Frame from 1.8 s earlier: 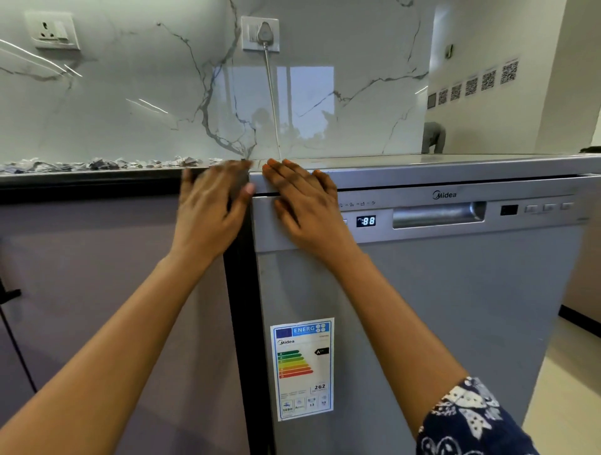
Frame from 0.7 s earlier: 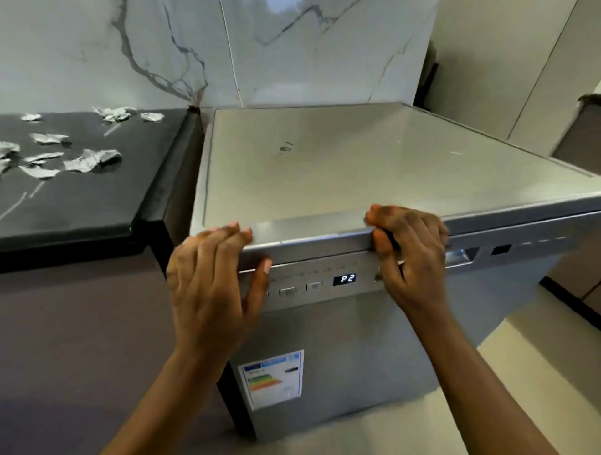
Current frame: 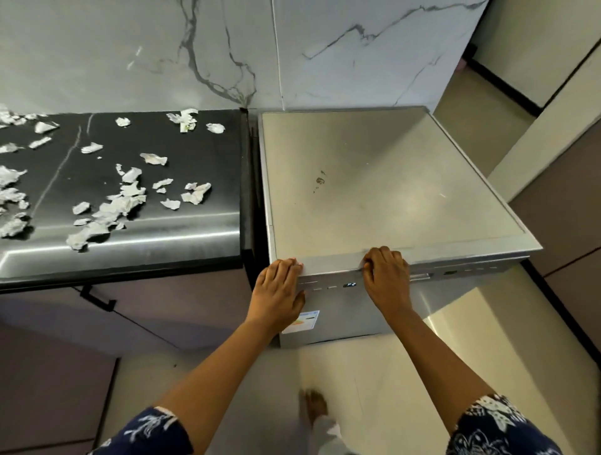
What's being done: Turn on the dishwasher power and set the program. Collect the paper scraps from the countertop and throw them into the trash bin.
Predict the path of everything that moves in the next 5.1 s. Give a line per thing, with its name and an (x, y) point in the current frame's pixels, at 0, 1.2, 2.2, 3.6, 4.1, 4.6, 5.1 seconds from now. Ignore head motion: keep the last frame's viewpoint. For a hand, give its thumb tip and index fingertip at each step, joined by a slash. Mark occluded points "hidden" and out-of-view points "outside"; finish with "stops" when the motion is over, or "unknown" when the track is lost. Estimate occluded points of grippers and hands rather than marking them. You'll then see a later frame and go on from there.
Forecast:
white paper scraps: (113, 202) (61, 164) (80, 165) (76, 167) (17, 156) outside outside
left hand: (303, 293)/(297, 270) (75, 197)/(48, 171) (68, 175)/(57, 168) outside outside outside outside
right hand: (369, 264)/(370, 264) (133, 165)/(154, 149) (149, 145)/(155, 135) (69, 149)/(68, 142) outside outside outside

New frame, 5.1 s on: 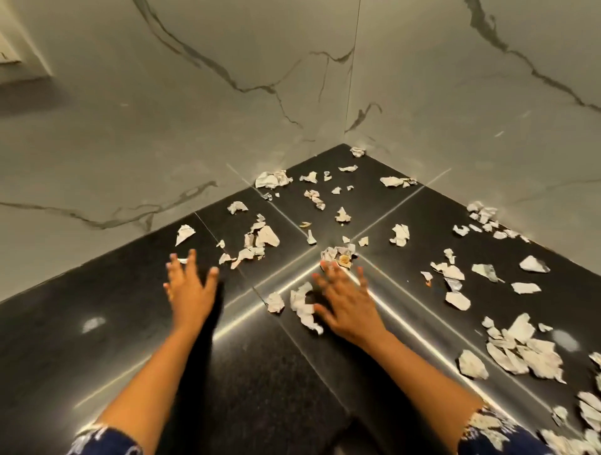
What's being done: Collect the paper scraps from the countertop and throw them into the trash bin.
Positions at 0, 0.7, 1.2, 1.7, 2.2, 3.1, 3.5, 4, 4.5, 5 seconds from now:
white paper scraps: (498, 328) (418, 260) (487, 322) (402, 250) (421, 274) (360, 231) (325, 226) (339, 230) (340, 234) (351, 237)
left hand: (214, 271)/(192, 254) (286, 244)/(286, 240) (356, 270)/(330, 245) (254, 221)/(233, 211) (312, 247)/(316, 224) (302, 184)/(296, 175) (317, 172)/(308, 161) (313, 189)/(306, 176) (317, 193)/(308, 178) (323, 194)/(312, 179)
right hand: (316, 304)/(316, 275) (376, 263)/(380, 246) (425, 300)/(444, 280) (400, 238)/(407, 217) (390, 251)/(377, 236) (388, 181)/(379, 186) (339, 172)/(333, 168) (374, 176)/(369, 178) (372, 183)/(377, 171) (395, 189)/(394, 180)

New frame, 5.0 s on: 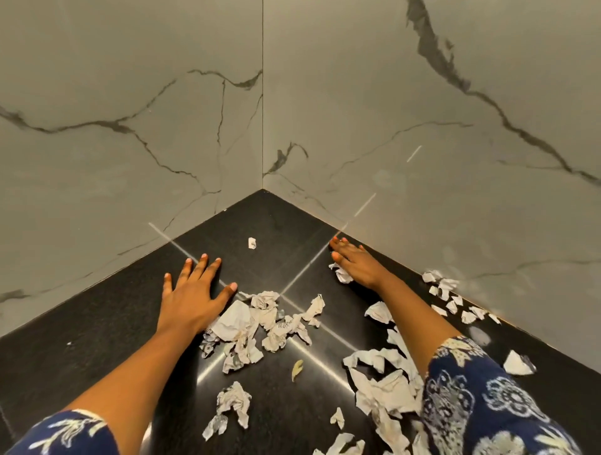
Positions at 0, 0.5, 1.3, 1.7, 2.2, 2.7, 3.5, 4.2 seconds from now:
white paper scraps: (282, 338) (260, 333) (368, 376) (348, 380) (358, 390) (379, 434) (375, 426) outside
left hand: (234, 280)/(217, 253) (208, 270)/(207, 255) (367, 346)/(351, 308) (352, 269)/(335, 252) (440, 338)/(415, 314) (322, 388)/(305, 354) (337, 350)/(319, 328) outside/(317, 418)
right hand: (334, 257)/(332, 242) (256, 257)/(247, 241) (432, 299)/(429, 284) (404, 278)/(393, 270) (485, 326)/(469, 313) outside/(563, 395) (599, 428)/(571, 400) outside

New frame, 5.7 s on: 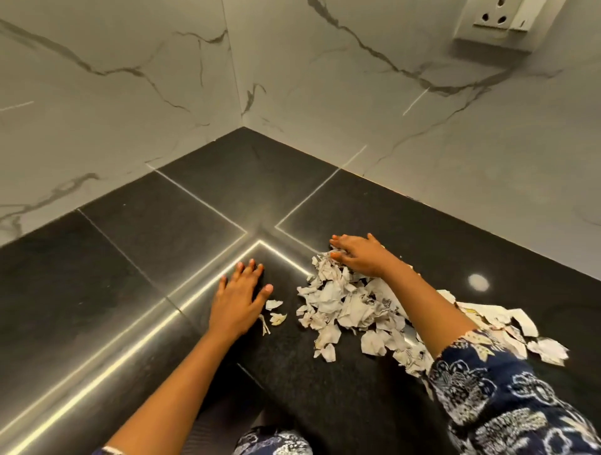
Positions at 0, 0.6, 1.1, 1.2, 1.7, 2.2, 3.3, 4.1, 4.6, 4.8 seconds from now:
white paper scraps: (362, 310) (388, 270) (388, 270) (388, 270) (388, 270) (411, 306) hidden (343, 267) (399, 320) (417, 324)
left hand: (271, 286)/(262, 263) (124, 279)/(111, 264) (160, 216)/(154, 200) (156, 223)/(166, 211) (158, 230)/(147, 215) (241, 316)/(225, 290) (189, 177)/(185, 167) (193, 191)/(185, 180) (313, 260)/(307, 243) (367, 285)/(353, 264)
right hand: (331, 253)/(331, 245) (223, 254)/(222, 231) (206, 218)/(209, 201) (207, 216)/(210, 201) (214, 220)/(211, 205) (285, 324)/(278, 303) (217, 157)/(223, 144) (273, 210)/(271, 198) (378, 253)/(377, 251) (430, 284)/(439, 273)

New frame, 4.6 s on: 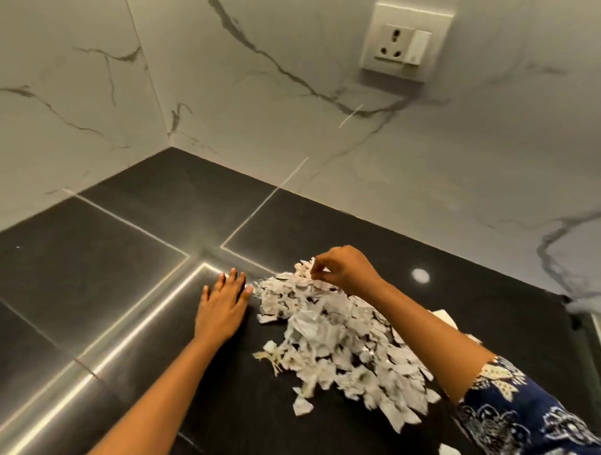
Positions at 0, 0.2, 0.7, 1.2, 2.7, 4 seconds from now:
white paper scraps: (338, 338) (354, 340) (355, 338) (360, 350) (342, 329) (366, 331)
left hand: (248, 288)/(242, 269) (301, 309)/(290, 286) (312, 326)/(286, 303) (324, 410)/(283, 359) (290, 257)/(297, 251) (348, 298)/(355, 289)
right hand: (311, 273)/(311, 271) (360, 300)/(368, 288) (411, 324)/(421, 304) (363, 433)/(417, 375) (366, 245)/(346, 249) (379, 301)/(367, 297)

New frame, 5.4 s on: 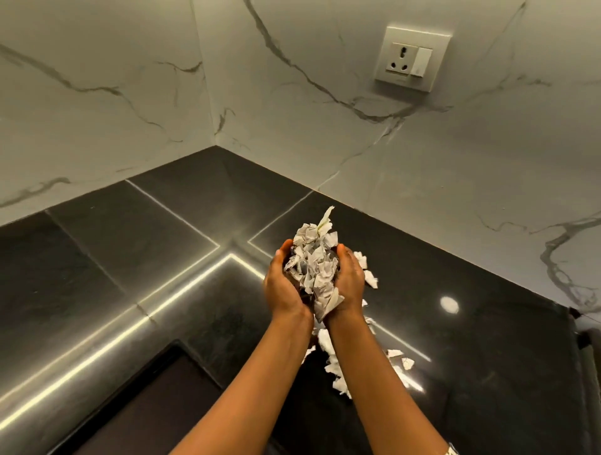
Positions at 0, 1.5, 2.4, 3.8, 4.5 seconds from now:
white paper scraps: (315, 265) outside (307, 446) (333, 301) (329, 306)
left hand: (287, 251)/(297, 241) outside outside (320, 256)/(329, 257) (323, 270)/(330, 267)
right hand: (335, 247)/(321, 244) outside outside (353, 258)/(338, 263) (350, 284)/(348, 276)

